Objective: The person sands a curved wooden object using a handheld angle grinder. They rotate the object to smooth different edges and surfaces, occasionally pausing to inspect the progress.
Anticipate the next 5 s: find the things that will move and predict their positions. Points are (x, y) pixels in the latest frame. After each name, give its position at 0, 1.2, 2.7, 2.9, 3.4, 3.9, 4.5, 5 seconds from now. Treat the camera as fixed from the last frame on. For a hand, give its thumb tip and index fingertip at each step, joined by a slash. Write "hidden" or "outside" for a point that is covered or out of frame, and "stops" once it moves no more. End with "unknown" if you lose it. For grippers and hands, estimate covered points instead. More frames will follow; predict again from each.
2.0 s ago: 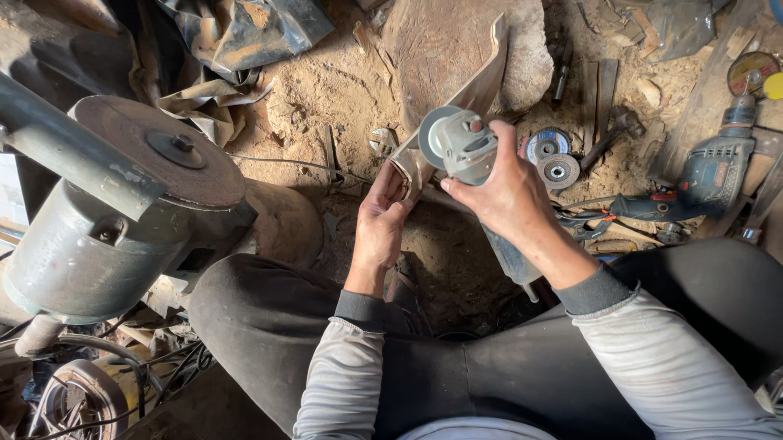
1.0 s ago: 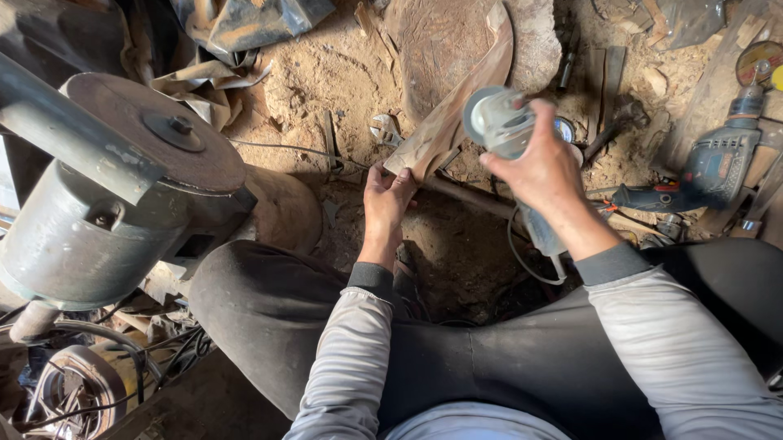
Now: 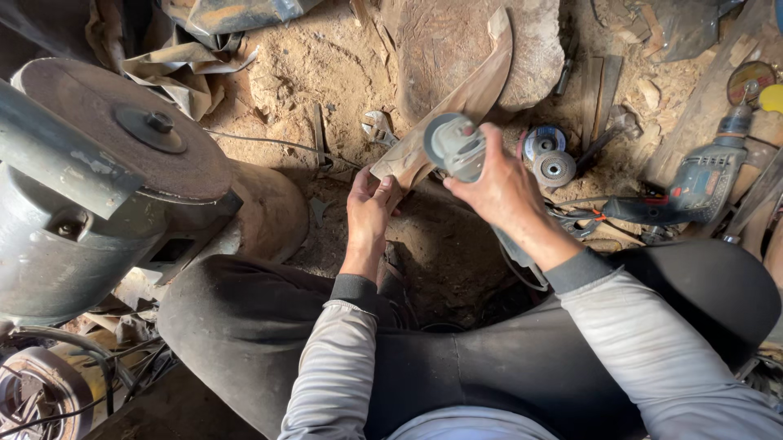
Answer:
grey angle grinder: (482, 181) (469, 185) (466, 186) (481, 172) (462, 185) (497, 158) (459, 184) (486, 164)
right hand: (448, 184)/(485, 126) (437, 194)/(469, 133) (437, 190)/(465, 132) (449, 172)/(482, 118) (431, 192)/(462, 129) (467, 157)/(512, 105) (433, 197)/(460, 130) (452, 163)/(491, 105)

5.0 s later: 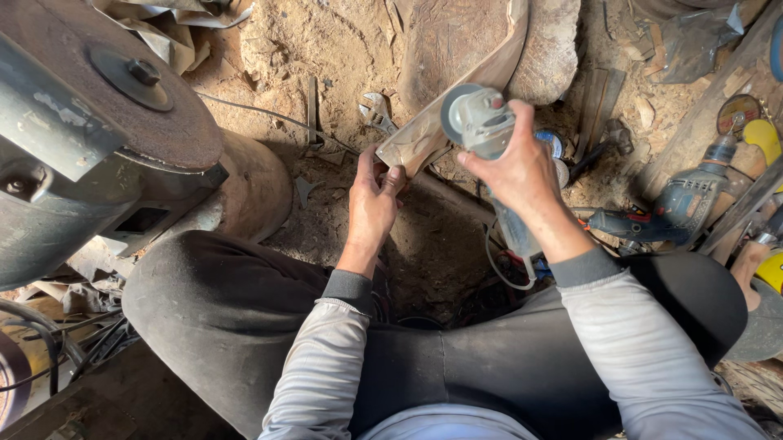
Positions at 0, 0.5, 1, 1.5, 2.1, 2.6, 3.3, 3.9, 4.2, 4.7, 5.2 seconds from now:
grey angle grinder: (495, 164) (476, 180) (481, 173) (511, 151) (503, 155) (507, 147) (502, 152) (495, 159) (465, 188) (488, 176) (482, 192)
curved wooden piece: (455, 95) (465, 93) (463, 93) (454, 103) (452, 101) (448, 105) (446, 102) (439, 103) (457, 100) (449, 103) (456, 103)
right hand: (461, 159)/(509, 102) (445, 185)/(485, 121) (447, 175)/(491, 113) (474, 135)/(525, 86) (468, 149)/(514, 98) (471, 138)/(518, 88) (466, 147)/(513, 96) (460, 154)/(504, 102) (431, 194)/(470, 130) (453, 172)/(500, 117) (446, 193)/(490, 135)

